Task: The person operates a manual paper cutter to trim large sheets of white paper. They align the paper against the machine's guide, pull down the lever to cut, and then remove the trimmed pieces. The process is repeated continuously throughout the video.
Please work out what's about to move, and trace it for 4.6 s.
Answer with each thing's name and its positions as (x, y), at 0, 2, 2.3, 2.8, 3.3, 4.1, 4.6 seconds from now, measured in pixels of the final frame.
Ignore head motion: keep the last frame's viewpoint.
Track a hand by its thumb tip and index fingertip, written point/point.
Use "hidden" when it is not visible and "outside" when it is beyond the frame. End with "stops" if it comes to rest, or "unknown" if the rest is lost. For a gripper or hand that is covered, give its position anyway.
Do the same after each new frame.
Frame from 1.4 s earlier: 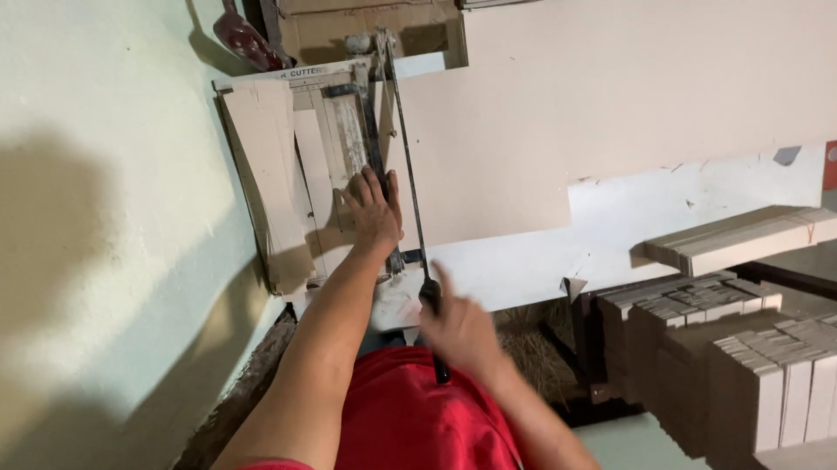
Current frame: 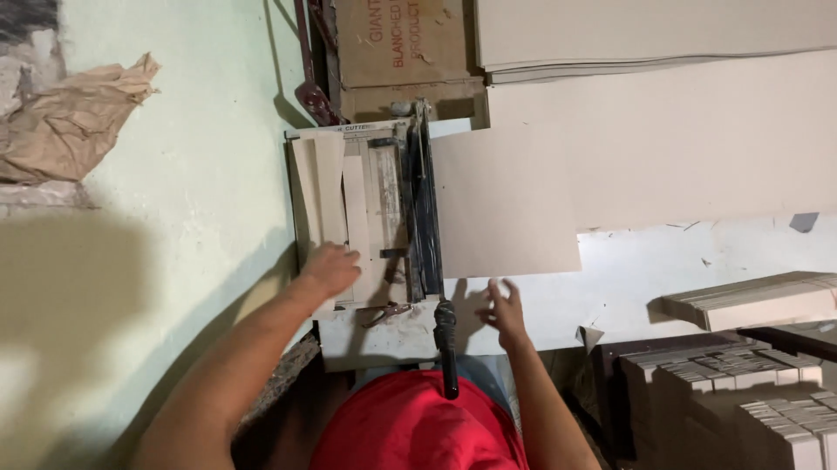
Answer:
short off-white paper sheet: (505, 201) (505, 201) (494, 202) (475, 207) (472, 196) (479, 201) (488, 212)
off-white paper strip: hidden (361, 201) (328, 203) (328, 198) (328, 198) hidden hidden
off-white paper strip: hidden hidden hidden hidden hidden (412, 214) (330, 201)
left hand: (352, 274)/(352, 278) (388, 277)/(384, 287) (352, 267)/(354, 249) (422, 260)/(417, 220) (423, 266)/(405, 225) (436, 281)/(429, 286) (361, 238)/(318, 193)
right hand: (493, 278)/(502, 283) (487, 288)/(486, 295) (508, 267)/(508, 274) (483, 273)/(482, 280) (429, 324)/(447, 288) (469, 297)/(467, 296) (507, 273)/(505, 285)

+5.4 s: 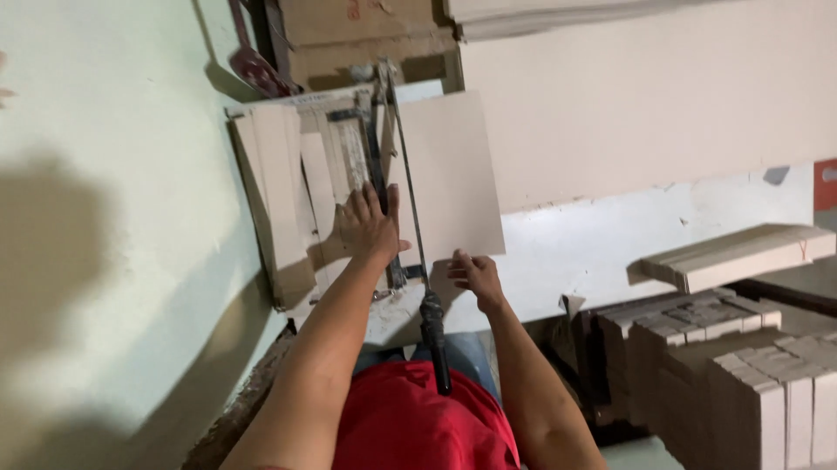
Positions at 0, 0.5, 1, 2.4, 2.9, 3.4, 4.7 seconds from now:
cutter blade lever with black handle: (420, 242) (415, 225) (423, 246) (422, 241) (416, 223) (420, 245) (420, 245)
short off-white paper sheet: (442, 179) (449, 172) (451, 179) (434, 177) (438, 175) (433, 177) (423, 187)
off-white paper strip: hidden hidden hidden hidden (392, 166) (344, 210) hidden
left hand: (407, 243)/(390, 186) (403, 248)/(393, 186) (395, 220)/(406, 219) (403, 249)/(390, 194) (406, 250)/(403, 197) (369, 300)/(377, 298) (399, 240)/(385, 194)
right hand: (456, 249)/(450, 264) (423, 325)/(433, 284) (438, 315)/(448, 286) (418, 305)/(435, 273) (420, 323)/(438, 284) (461, 240)/(484, 220) (442, 264)/(460, 232)

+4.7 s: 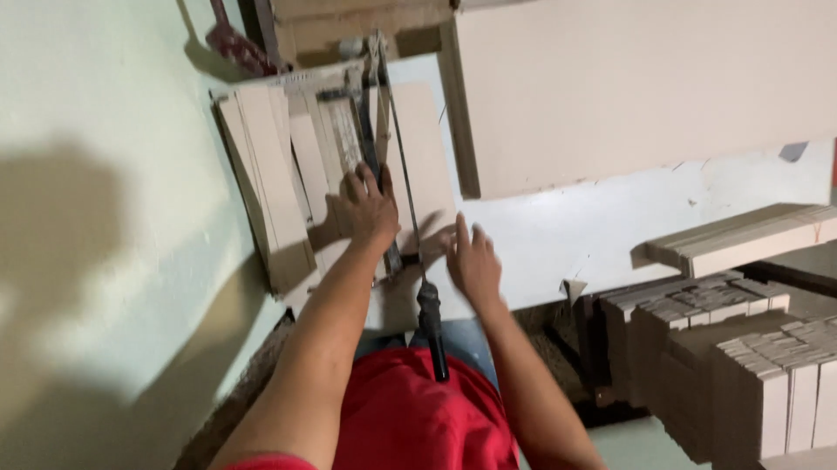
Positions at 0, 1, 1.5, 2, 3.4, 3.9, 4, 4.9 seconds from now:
cutter blade lever with black handle: (416, 235) (417, 215) (416, 227) (416, 227) (414, 214) (415, 214) (416, 211) (419, 227)
short off-white paper sheet: (418, 170) (435, 162) (431, 159) (434, 195) (406, 163) (419, 165) (419, 165) (413, 158)
off-white paper strip: hidden (395, 151) (262, 218) (274, 177) hidden hidden hidden hidden
off-white paper strip: hidden hidden hidden hidden hidden (390, 154) (390, 151) (280, 175)
left hand: (395, 225)/(380, 177) (403, 215)/(407, 187) (340, 279)/(345, 283) (318, 223)/(296, 189) (399, 230)/(384, 166) (401, 226)/(388, 169) (402, 226)/(387, 168) (329, 268)/(331, 275)
right hand: (439, 250)/(458, 217) (408, 316)/(438, 269) (425, 232)/(459, 195) (457, 240)/(458, 229) (404, 324)/(444, 266) (428, 315)/(439, 272) (430, 307)/(438, 268) (426, 233)/(450, 219)

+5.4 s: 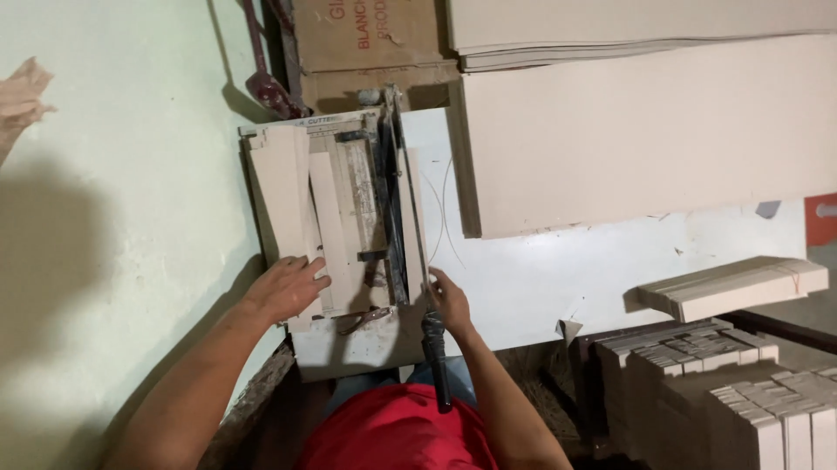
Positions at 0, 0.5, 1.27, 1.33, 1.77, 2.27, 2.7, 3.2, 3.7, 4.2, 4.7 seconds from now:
cutter blade lever with black handle: (422, 261) (422, 261) (414, 240) (414, 243) (416, 248) (423, 259) stops
short off-white paper sheet: (413, 222) (405, 212) (400, 202) (398, 202) (398, 201) (382, 215) (273, 265) (290, 195) (278, 191) hidden hidden
left hand: (316, 292)/(311, 285) (367, 278)/(373, 261) (397, 270)/(391, 216) (396, 270)/(393, 216) (401, 270)/(393, 215) (402, 296)/(405, 289) (244, 242)/(231, 228) (310, 228)/(261, 211) (307, 235)/(259, 212) (351, 241)/(323, 212) (341, 230)/(319, 212)
right hand: (429, 284)/(427, 265) (419, 254)/(416, 245) (401, 350)/(437, 304) (412, 347)/(435, 309) (415, 348)/(440, 308) (465, 357)/(474, 314) (486, 430)/(477, 380) unknown

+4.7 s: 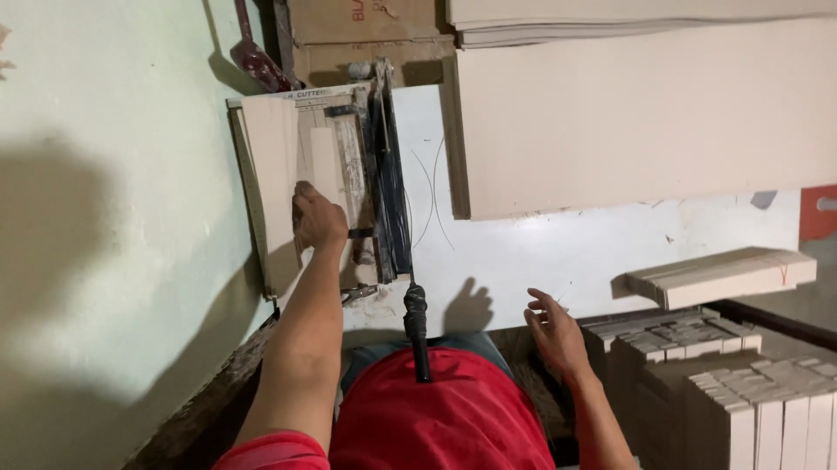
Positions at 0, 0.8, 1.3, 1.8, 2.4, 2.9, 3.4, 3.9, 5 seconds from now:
cutter blade lever with black handle: (407, 238) (407, 238) (407, 238) (407, 238) (407, 238) (407, 238) (407, 238) (404, 215) (401, 240)
long off-white paper sheet: (654, 117) (654, 117) (654, 117) (658, 120) (670, 128) (613, 173) (593, 155) (584, 148) (588, 159)
left hand: (326, 205)/(305, 185) (331, 204)/(317, 197) (409, 184)/(396, 159) (501, 210)/(471, 195) (483, 199)/(487, 199) (365, 255)/(363, 248) (396, 238)/(384, 183) (387, 238)/(385, 181) (398, 260)/(389, 268)
right hand: (529, 312)/(531, 291) (522, 305)/(525, 289) (547, 222)/(552, 214) (552, 199)/(557, 202) (585, 208)/(581, 224) (465, 258)/(463, 269) (453, 239)/(447, 256) (409, 323)/(425, 280) (412, 242)/(409, 230)

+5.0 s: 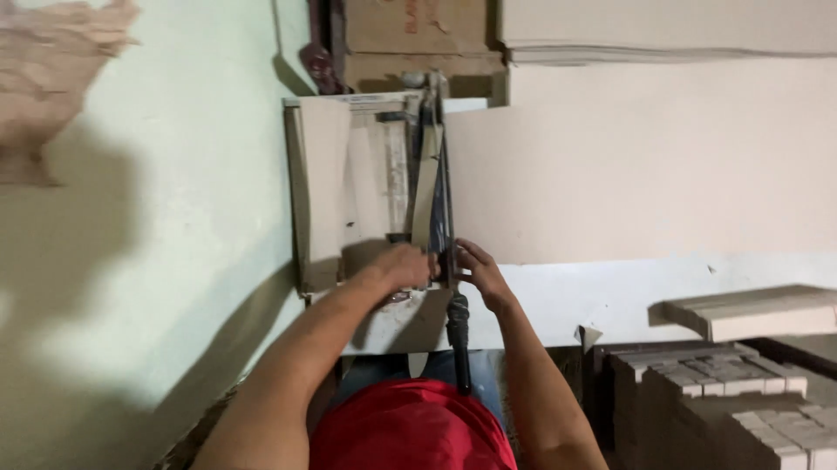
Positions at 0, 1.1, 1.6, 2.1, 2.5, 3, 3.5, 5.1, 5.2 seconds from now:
long off-white paper sheet: (647, 180) (665, 179) (654, 202) (643, 187) (641, 183) (658, 190) (672, 193) stops
off-white paper strip: (425, 196) (358, 192) (370, 185) stops
off-white paper strip: hidden hidden hidden hidden hidden (435, 187) (371, 204) hidden hidden
off-white paper strip: hidden hidden hidden hidden hidden hidden hidden (429, 192) (408, 193)
left hand: (437, 269)/(427, 277) (376, 246)/(373, 222) (386, 240)/(387, 220) (434, 245)/(427, 190) (425, 244)/(424, 193) (452, 234)/(441, 202) (384, 259)/(390, 251) (429, 250)/(438, 251) (420, 277)/(420, 277)
right hand: (457, 251)/(453, 239) (559, 253)/(558, 259) (525, 279)/(525, 279) (511, 263)/(509, 270) (430, 333)/(456, 294) (442, 323)/(471, 288) (538, 259)/(535, 269) (490, 289)/(489, 283) (520, 271)/(530, 277)

